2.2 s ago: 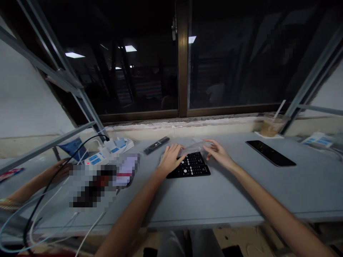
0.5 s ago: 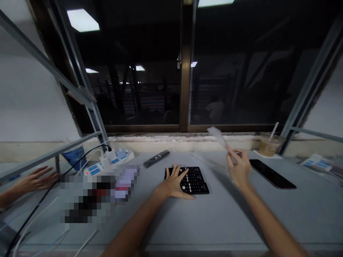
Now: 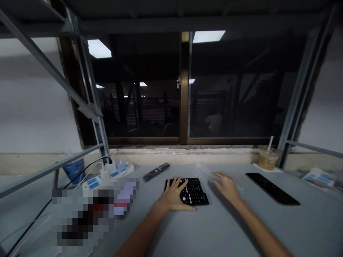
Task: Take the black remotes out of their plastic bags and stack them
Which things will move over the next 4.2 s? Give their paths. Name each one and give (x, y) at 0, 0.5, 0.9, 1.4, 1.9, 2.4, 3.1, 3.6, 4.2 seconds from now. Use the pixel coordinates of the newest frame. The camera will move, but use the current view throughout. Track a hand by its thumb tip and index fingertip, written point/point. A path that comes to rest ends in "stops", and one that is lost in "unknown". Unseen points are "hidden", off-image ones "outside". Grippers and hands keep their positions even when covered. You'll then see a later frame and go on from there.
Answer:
black remote: (156, 171) (156, 171) (156, 171) (157, 174) (168, 168) (186, 177) (187, 179) (186, 178) (187, 181)
clear plastic bag: (158, 171) (158, 171) (158, 171) (158, 172) (170, 167) (189, 175) (191, 178) (189, 177) (190, 180)
left hand: (194, 214)/(188, 180) (192, 204)/(185, 177) (159, 175)/(152, 169) (159, 179)/(153, 175) (171, 174)/(167, 168) (184, 185)/(182, 175) (185, 186)/(181, 176) (183, 185)/(179, 174) (184, 188)/(179, 178)
right hand: (215, 179)/(211, 174) (214, 177)/(209, 175) (212, 178)/(207, 178) (211, 181)/(207, 180) (210, 176)/(208, 174) (215, 170)/(212, 167) (212, 175)/(207, 178) (211, 176)/(205, 178) (207, 180)/(203, 183)

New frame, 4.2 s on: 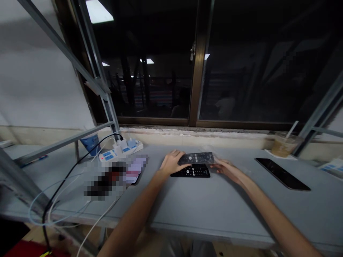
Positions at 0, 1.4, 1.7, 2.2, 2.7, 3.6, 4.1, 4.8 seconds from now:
black remote: (196, 158) (194, 156) (214, 152) (206, 162) (195, 175) (194, 182) (193, 183) (198, 182)
clear plastic bag: (199, 158) (196, 156) (188, 153) (182, 138) (182, 144) (187, 146) (208, 154) (233, 150)
black remote: (190, 173) (190, 173) (190, 173) (190, 173) (190, 173) (190, 173) (190, 173) (201, 170)
left hand: (191, 165)/(186, 156) (184, 161)/(182, 153) (176, 152)/(176, 151) (173, 150)/(172, 156) (175, 158)/(171, 158) (176, 158)/(173, 158) (193, 163)/(189, 163) (207, 199)/(204, 165)
right hand: (214, 160)/(209, 163) (212, 159)/(209, 159) (229, 150)/(224, 152) (220, 152)/(217, 154) (210, 165)/(206, 162) (210, 182)/(217, 180) (210, 163)/(210, 152) (240, 149)/(237, 144)

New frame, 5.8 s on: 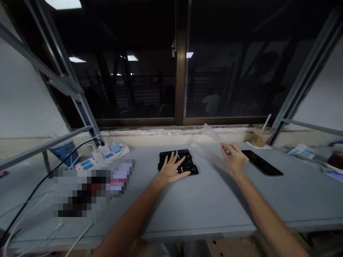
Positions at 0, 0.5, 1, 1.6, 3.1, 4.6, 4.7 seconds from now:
black remote: (182, 171) (178, 171) (177, 171) (178, 172) (163, 160) (164, 144) (176, 150)
clear plastic bag: (213, 136) (201, 152) (203, 150) (204, 148) (204, 149) (171, 178) (172, 178)
black remote: (180, 163) (176, 164) (176, 164) (177, 165) (161, 154) (151, 158) (151, 158)
black remote: (178, 157) (176, 158) (175, 158) (176, 158) (159, 150) hidden (151, 154)
black remote: (175, 152) (175, 152) (174, 152) (175, 153) (156, 146) hidden (153, 150)
left hand: (190, 173)/(185, 157) (164, 158)/(160, 154) (160, 158)/(158, 156) (165, 157)/(161, 153) (171, 164)/(157, 150) (166, 151)/(161, 145) (176, 157)/(172, 148)
right hand: (224, 146)/(222, 145) (209, 162)/(207, 161) (212, 154)/(211, 154) (212, 153)/(210, 153) (213, 158)/(210, 153) (185, 177)/(180, 173) (184, 175)/(179, 172)

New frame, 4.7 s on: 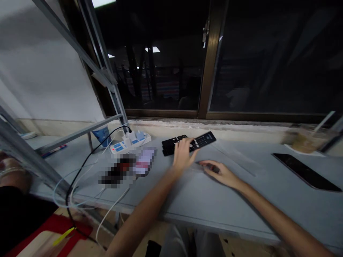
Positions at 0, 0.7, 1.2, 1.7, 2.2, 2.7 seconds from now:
black remote: (197, 143) (210, 161) (208, 162) (208, 162) (208, 164) hidden
left hand: (198, 149)/(194, 141) (210, 164)/(207, 155) (212, 167)/(208, 157) (210, 166)/(206, 160) (179, 169)/(179, 165) (120, 164)/(122, 158)
right hand: (205, 168)/(200, 164) (219, 156)/(216, 152) (214, 158)/(214, 158) (213, 164)/(214, 156) (213, 167)/(212, 158) unknown

